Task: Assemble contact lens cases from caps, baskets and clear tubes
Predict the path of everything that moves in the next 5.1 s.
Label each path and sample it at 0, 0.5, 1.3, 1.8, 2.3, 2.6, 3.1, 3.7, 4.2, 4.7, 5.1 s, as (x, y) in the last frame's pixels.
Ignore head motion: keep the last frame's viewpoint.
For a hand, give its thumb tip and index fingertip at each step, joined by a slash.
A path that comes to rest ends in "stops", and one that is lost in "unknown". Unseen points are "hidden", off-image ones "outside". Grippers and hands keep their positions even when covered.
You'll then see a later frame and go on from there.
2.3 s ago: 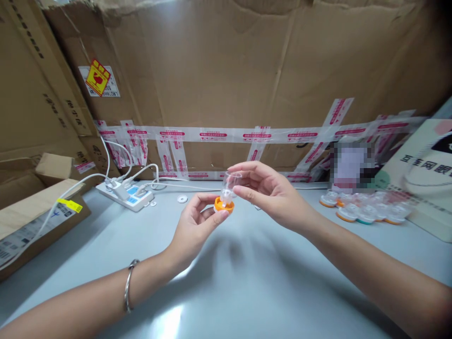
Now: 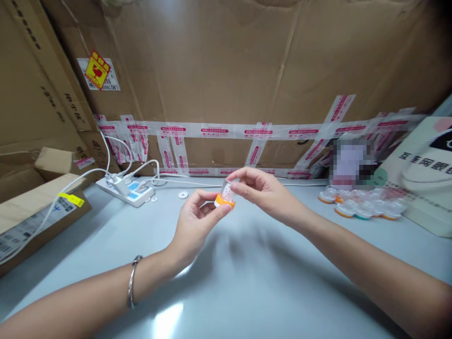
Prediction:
orange cap with white lens basket: (225, 201) (229, 204) (229, 207) (222, 199) (227, 203) (224, 198) (222, 205) (319, 196) (332, 205) stops
clear plastic tube: (229, 191) (233, 193) (235, 196) (225, 187) (229, 189) (225, 184) (224, 196) (325, 189) (336, 197) stops
left hand: (229, 205)/(219, 201) (229, 207)/(227, 203) (235, 213)/(224, 205) (228, 204)/(213, 202) (224, 212)/(218, 204) (224, 207)/(217, 197) (229, 208)/(213, 202) (222, 197)/(216, 194) (165, 192)/(166, 190) (163, 194)/(164, 195) (232, 220)/(235, 224)
right hand: (229, 185)/(228, 185) (232, 192)/(229, 197) (230, 203)/(235, 201) (236, 182)/(221, 178) (233, 213)/(221, 179) (228, 208)/(221, 179) (226, 197)/(225, 191) (321, 183)/(314, 183) (332, 199)/(334, 199) (329, 186)/(333, 183) (299, 193)/(295, 190)

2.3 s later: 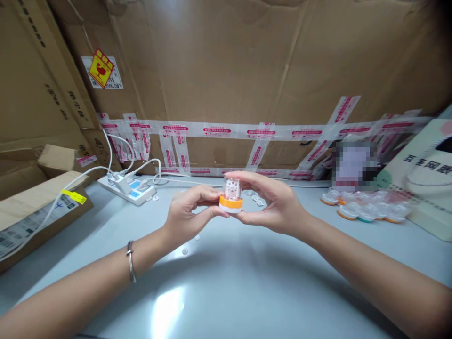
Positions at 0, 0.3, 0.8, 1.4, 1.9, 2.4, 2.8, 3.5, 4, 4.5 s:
orange cap with white lens basket: (231, 202) (227, 197) (225, 204) (322, 196) (335, 207) stops
clear plastic tube: (232, 188) (229, 183) (227, 195) (328, 189) (338, 198) stops
white round lid: (185, 193) (185, 193) (185, 193) (185, 193) (185, 193) (185, 193) (185, 193) (185, 193) (184, 192) (209, 194)
white plastic gear: (155, 198) (155, 198) (155, 198) (155, 198) (155, 198) (155, 198) (155, 198) (155, 198) (234, 223) (235, 223)
left hand: (227, 212)/(221, 203) (227, 206)/(220, 196) (231, 207)/(215, 201) (224, 197)/(218, 193) (166, 190)/(168, 189) (165, 193)/(165, 194) (234, 220)/(236, 224) (187, 211)/(189, 213) (184, 197)/(183, 191) (209, 199)/(209, 192)
right hand: (236, 212)/(224, 178) (231, 208)/(224, 178) (228, 196)/(227, 190) (324, 184)/(317, 184) (335, 200)/(337, 201) (332, 188)/(337, 184) (302, 193)/(298, 191) (260, 218)/(256, 220) (235, 226)/(234, 226) (239, 229)/(235, 214)

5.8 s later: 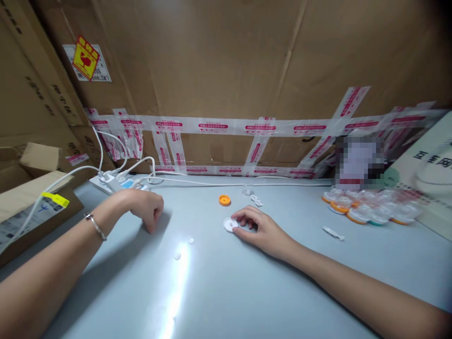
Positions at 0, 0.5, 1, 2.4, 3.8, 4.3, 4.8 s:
left hand: (151, 230)/(152, 228) (162, 219)/(164, 225) (229, 217)/(227, 219) (225, 222)/(231, 222) (219, 226)/(226, 225) (208, 226)/(210, 230) (191, 242)/(193, 241)
right hand: (235, 229)/(231, 221) (233, 228)/(230, 220) (231, 225)/(227, 218) (231, 223)/(228, 221) (231, 226)/(230, 231) (232, 226)/(227, 227) (232, 229)/(230, 220)

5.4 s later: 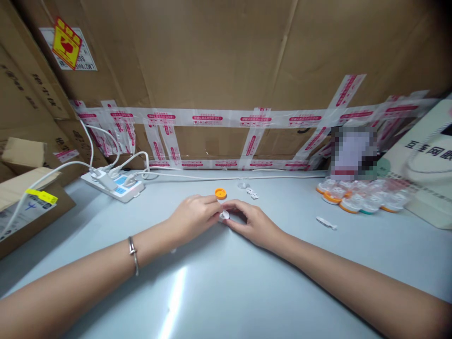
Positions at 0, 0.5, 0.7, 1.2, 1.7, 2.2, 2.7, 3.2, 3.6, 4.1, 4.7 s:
small white gear: (206, 222) (220, 215) (220, 216) (220, 216) hidden hidden hidden hidden hidden hidden hidden
small white gear: (173, 250) (173, 250) (173, 250) (173, 250) (173, 251) (201, 232) (228, 214) (231, 208) (226, 216) hidden hidden
left hand: (217, 212)/(218, 216) (216, 215)/(220, 221) (214, 213)/(219, 218) (213, 216)/(220, 219) (168, 258)/(175, 249) (184, 234)/(187, 242) (222, 212)/(227, 217) (224, 227)/(221, 217) stops
right hand: (225, 221)/(220, 209) (226, 222)/(221, 209) (225, 221)/(221, 209) (226, 221)/(223, 212) (227, 217)/(225, 207) (237, 210)/(233, 207) (231, 218)/(225, 219) (234, 210)/(229, 210) (231, 219)/(223, 221) (231, 222)/(221, 224) (233, 224)/(220, 223)

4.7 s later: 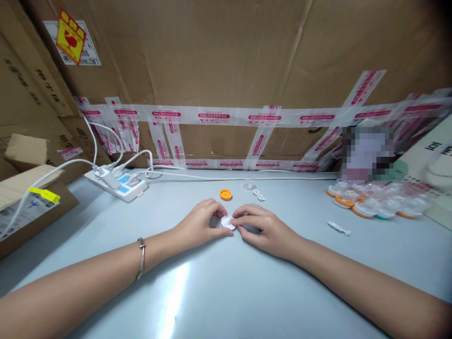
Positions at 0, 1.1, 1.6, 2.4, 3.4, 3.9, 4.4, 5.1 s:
orange round cap: (226, 194) (226, 193) (212, 198) (226, 211) (231, 208) (234, 212) (235, 215) (235, 217)
white round lid: (228, 223) (229, 222) (234, 216) (240, 212) (245, 213) (247, 216) (248, 217) (247, 220)
left hand: (234, 234)/(227, 219) (229, 203)/(234, 186) (212, 198)/(217, 190) (227, 219)/(233, 205) (227, 220)/(236, 202) (231, 221)/(242, 208) (230, 224)/(244, 213) (230, 226)/(245, 210)
right hand: (242, 228)/(228, 227) (229, 240)/(228, 214) (233, 228)/(230, 211) (239, 220)/(234, 205) (238, 231)/(239, 208) (238, 232)/(239, 214) (237, 235)/(240, 216) (237, 232)/(236, 217)

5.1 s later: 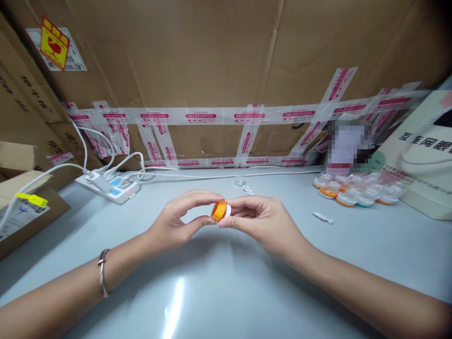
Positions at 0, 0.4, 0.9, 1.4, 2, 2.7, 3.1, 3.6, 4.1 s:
white round lid: (227, 212) (227, 214) (226, 216) (224, 217) (224, 218) (226, 215) (225, 216) (225, 222) (221, 221)
left hand: (213, 219)/(224, 202) (214, 223)/(228, 209) (215, 223)/(226, 212) (213, 221)/(226, 213) (216, 224)/(226, 217) (216, 223)/(224, 213) (214, 226)/(223, 217) (218, 223)/(224, 211) (220, 229)/(225, 208)
right hand: (217, 224)/(217, 210) (218, 227)/(215, 210) (221, 227)/(220, 204) (225, 213)/(220, 211) (225, 215)/(221, 214) (228, 210)/(225, 210) (228, 213)/(223, 215) (226, 211)/(217, 215) (224, 210)/(218, 213)

